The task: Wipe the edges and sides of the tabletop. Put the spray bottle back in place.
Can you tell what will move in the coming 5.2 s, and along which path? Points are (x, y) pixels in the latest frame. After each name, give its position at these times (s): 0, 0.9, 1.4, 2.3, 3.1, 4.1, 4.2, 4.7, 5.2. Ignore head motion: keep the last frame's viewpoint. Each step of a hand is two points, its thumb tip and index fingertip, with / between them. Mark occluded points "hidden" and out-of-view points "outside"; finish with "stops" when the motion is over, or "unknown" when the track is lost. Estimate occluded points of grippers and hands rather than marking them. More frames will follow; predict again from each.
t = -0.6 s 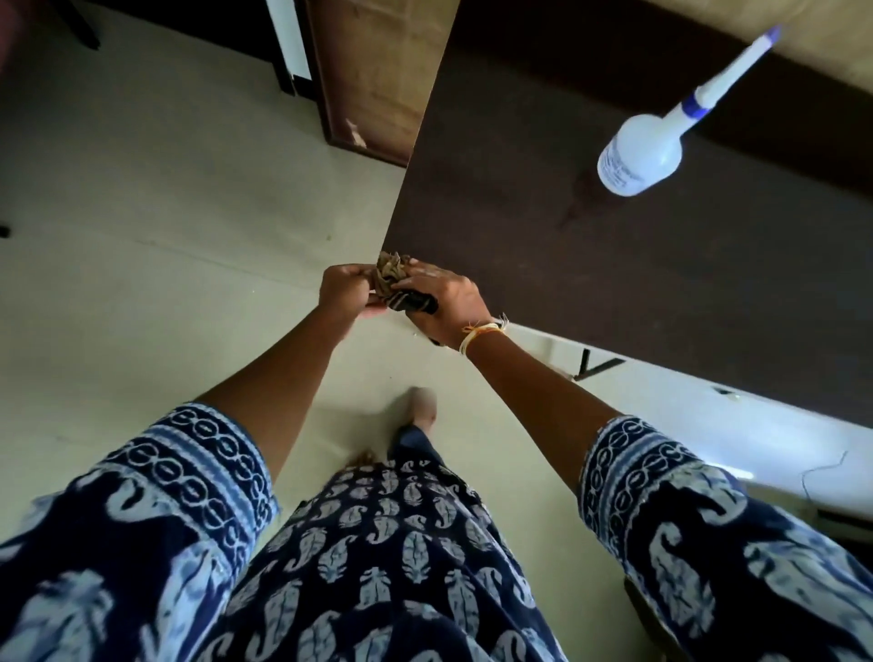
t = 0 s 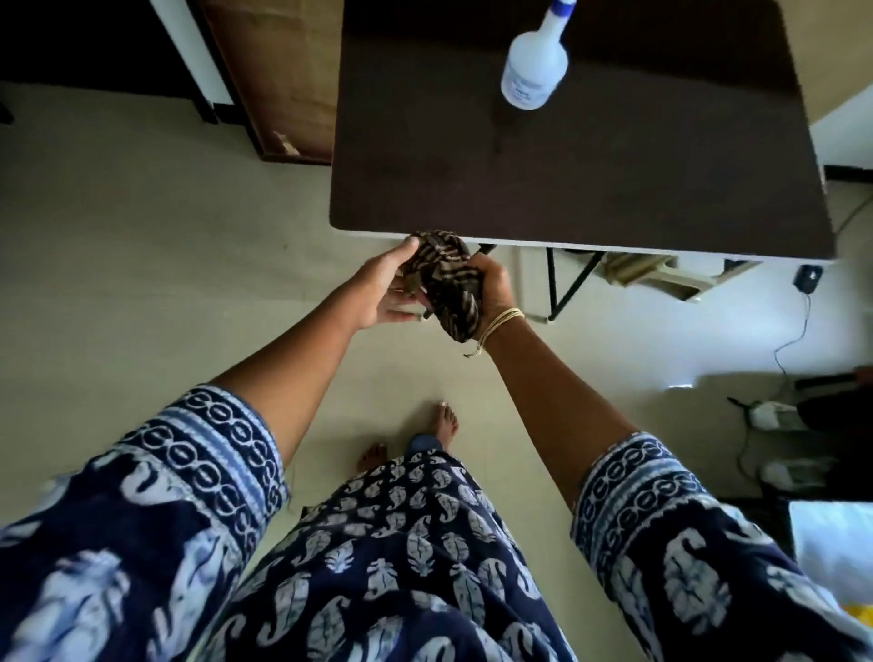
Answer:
white spray bottle with blue nozzle: (537, 57) (537, 57) (537, 57) (678, 55) outside (798, 114) (788, 120) stops
black and beige checked rag: (449, 281) (576, 205) (583, 198) stops
left hand: (419, 245)/(427, 272) (547, 197)/(533, 185) (536, 82)/(507, 70) (697, 95)/(658, 53) outside (818, 99)/(802, 60) (816, 99)/(800, 60) (824, 99)/(806, 72) (790, 130)/(773, 101)
right hand: (464, 261)/(437, 257) (613, 191)/(599, 198) (575, 61)/(579, 60) outside outside (809, 98)/(808, 104) (800, 105)/(801, 109) (807, 113)/(809, 114) (820, 111)/(809, 103)

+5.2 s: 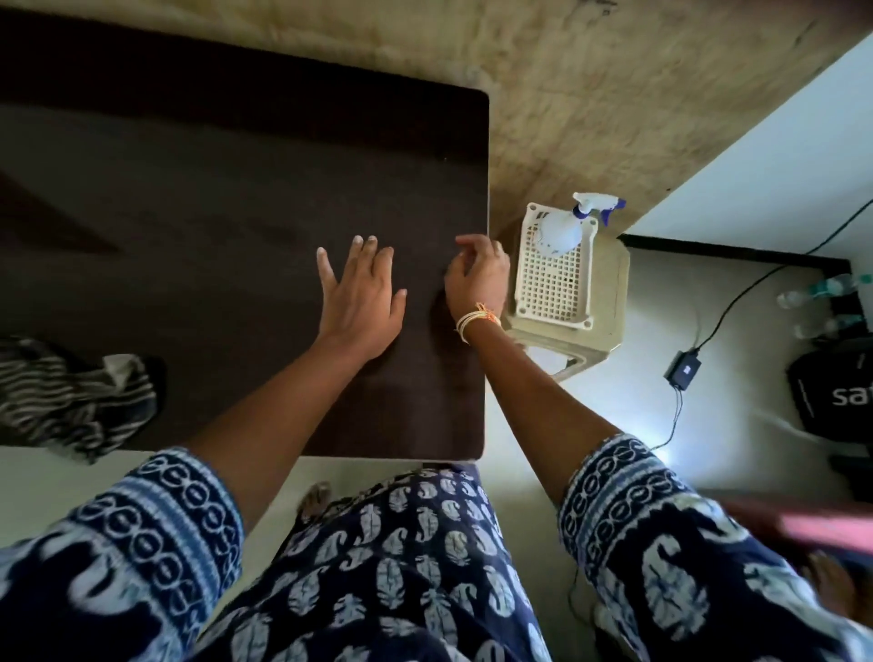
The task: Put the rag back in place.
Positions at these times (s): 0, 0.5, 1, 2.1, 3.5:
black and beige checked rag: (75, 400) (75, 400) (43, 394) (381, 338) (555, 297)
left hand: (401, 288)/(383, 246) (159, 364)/(130, 327) (4, 386)/outside (377, 296)/(361, 288) (543, 283)/(528, 270)
right hand: (467, 257)/(459, 244) (232, 337)/(217, 327) (50, 388)/(75, 357) (406, 354)/(385, 347) (583, 290)/(583, 280)

